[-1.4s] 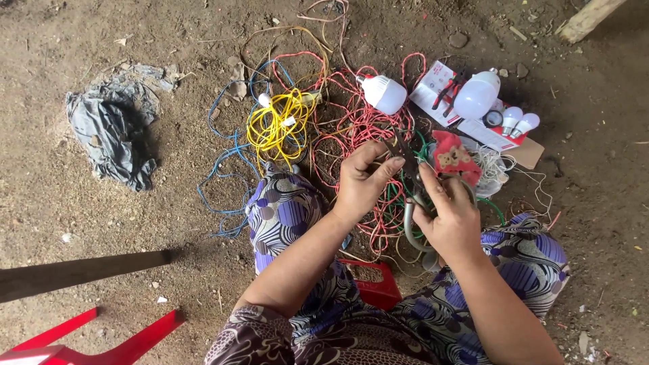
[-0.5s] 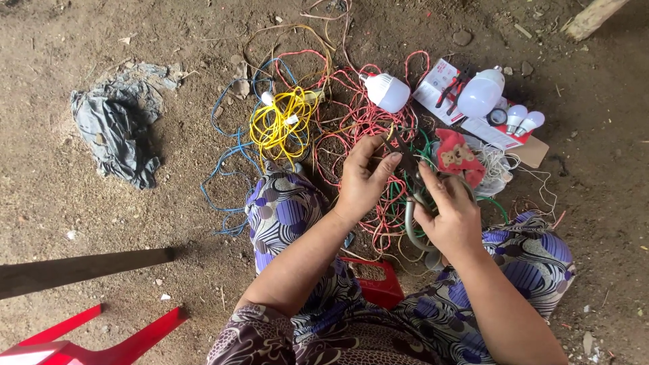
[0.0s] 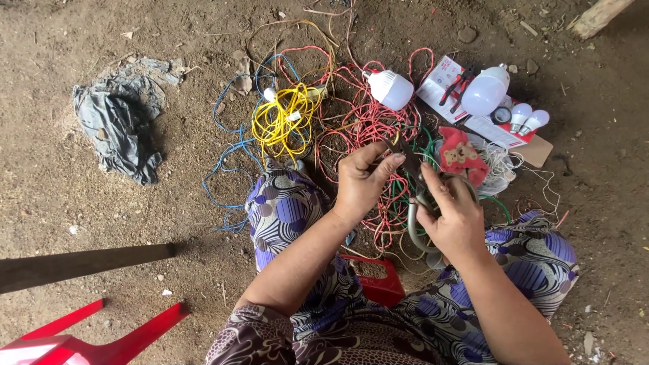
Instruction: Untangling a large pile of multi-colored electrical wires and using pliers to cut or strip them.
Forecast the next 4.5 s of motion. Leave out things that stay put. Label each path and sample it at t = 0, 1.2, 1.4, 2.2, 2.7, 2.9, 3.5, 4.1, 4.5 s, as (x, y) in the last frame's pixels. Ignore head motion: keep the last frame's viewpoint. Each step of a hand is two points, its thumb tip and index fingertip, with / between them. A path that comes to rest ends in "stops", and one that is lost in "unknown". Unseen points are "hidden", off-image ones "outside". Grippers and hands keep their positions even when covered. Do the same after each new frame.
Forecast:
left hand: (401, 159)/(395, 153) (402, 154)/(397, 163) (404, 155)/(396, 165) (400, 154)/(395, 150) (401, 154)/(396, 158) (399, 153)/(394, 157) (391, 148)/(393, 157) (392, 148)/(391, 162) (396, 158)/(398, 151)

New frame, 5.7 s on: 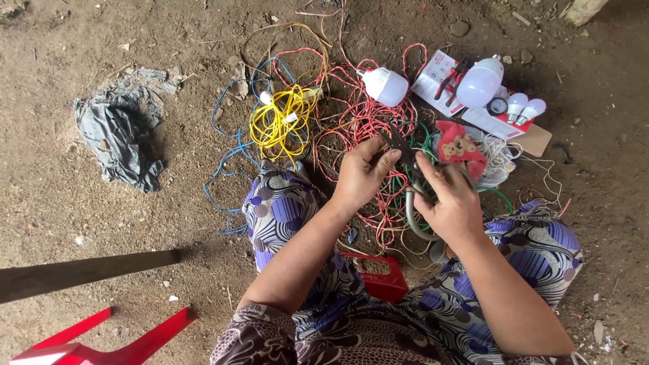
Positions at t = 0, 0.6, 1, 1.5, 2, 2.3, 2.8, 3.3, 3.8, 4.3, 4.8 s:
right hand: (415, 187)/(416, 155) (414, 188)/(415, 157) (413, 189)/(413, 158) (414, 189)/(413, 157) (415, 187)/(412, 156) (417, 186)/(416, 153) (417, 185)/(429, 150) (416, 189)/(420, 153) (414, 189)/(419, 153) (414, 189)/(418, 155) (409, 208)/(424, 166)

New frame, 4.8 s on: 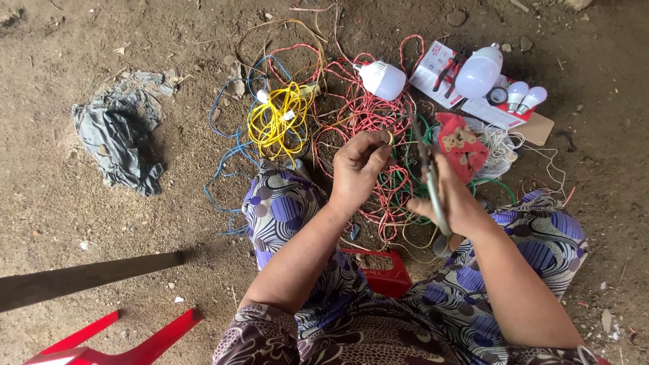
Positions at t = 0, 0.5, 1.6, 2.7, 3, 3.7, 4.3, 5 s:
large scissors with grey handles: (426, 162) (416, 161) (415, 164) (413, 166) (412, 166) (414, 167) (424, 179) (419, 160)
thin dull yellow wire: (390, 140) (386, 149) (387, 154) (389, 156) (389, 157) (387, 157) (386, 152) (385, 147)
left hand: (387, 146)/(389, 138) (388, 153)/(391, 149) (392, 158)/(394, 154) (395, 161)/(397, 153) (397, 162)/(397, 155) (387, 162)/(392, 155) (381, 166)/(395, 167) (382, 151)/(389, 152)
right hand: (409, 202)/(423, 159) (417, 185)/(417, 137) (399, 185)/(416, 146) (424, 178)/(416, 143) (426, 177)/(415, 146) (423, 181)/(418, 151) (429, 203)/(422, 185) (401, 216)/(422, 137)

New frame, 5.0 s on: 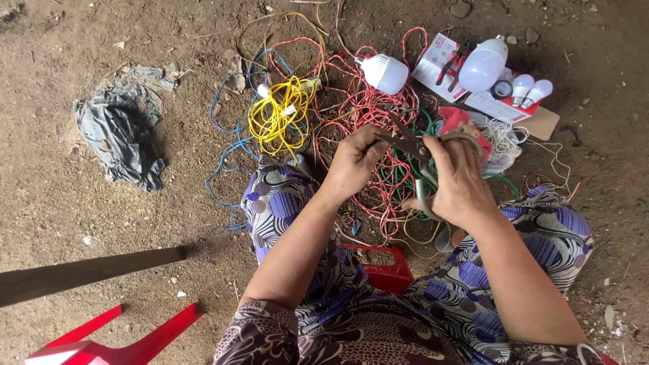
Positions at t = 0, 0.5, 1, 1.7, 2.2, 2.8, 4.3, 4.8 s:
large scissors with grey handles: (422, 155) (417, 157) (418, 158) (469, 142) (475, 139) (443, 150) (420, 164) (420, 162)
thin dull yellow wire: (387, 142) (383, 145) (390, 147) (415, 157) (425, 166) (396, 137) (387, 137) (388, 133)
left hand: (385, 146)/(391, 146) (383, 150)/(386, 154) (379, 150)/(389, 152) (406, 164)/(412, 155) (420, 173)/(424, 164) (392, 143)/(397, 138) (395, 142)/(389, 147) (395, 144)/(387, 143)
right hand: (403, 212)/(425, 132) (417, 182)/(420, 142) (414, 177)/(417, 147) (432, 161)/(447, 135) (440, 160)/(452, 137) (415, 171)/(450, 133) (403, 179)/(424, 147) (403, 180)/(425, 149)

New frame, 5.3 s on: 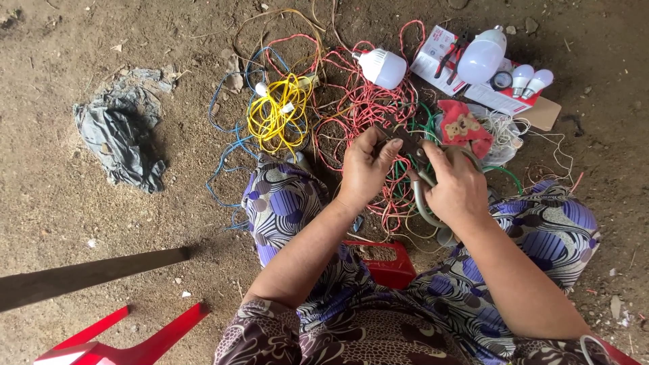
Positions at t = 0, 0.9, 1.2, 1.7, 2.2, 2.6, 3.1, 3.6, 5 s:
left hand: (399, 144)/(392, 148) (399, 141)/(386, 151) (395, 137)/(386, 131) (400, 142)/(392, 144) (396, 140)/(390, 144) (389, 142)/(391, 144) (395, 143)/(391, 146) (397, 139)/(392, 138) (397, 143)/(396, 147)

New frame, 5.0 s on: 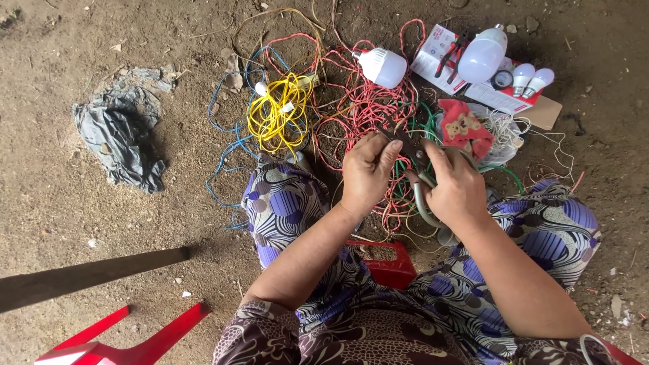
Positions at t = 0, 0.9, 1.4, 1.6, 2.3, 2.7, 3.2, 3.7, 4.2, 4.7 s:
large scissors with grey handles: (419, 157) (422, 161) (447, 153) (432, 152) (422, 155) (417, 161) stops
thin dull yellow wire: (390, 139) (393, 138) (395, 135) (400, 146) (377, 125) (375, 125) (375, 127) (376, 129) (366, 121) (379, 132)
left hand: (398, 143)/(396, 147) (400, 146)/(396, 146) (398, 146)/(402, 139) (403, 149)/(407, 147) (380, 133)/(378, 131) (379, 134)/(376, 132) (374, 133)/(377, 130) (376, 134)/(383, 132) (367, 128)/(373, 126) (379, 137)/(385, 142)
right hand: (403, 175)/(424, 139) (407, 178)/(417, 153) (430, 162)/(447, 132) (420, 165)/(432, 136) (411, 169)/(421, 141) (409, 173)/(414, 151) (402, 189)/(423, 140) (410, 179)/(421, 135) (411, 177)/(420, 137) (411, 177)/(417, 138)

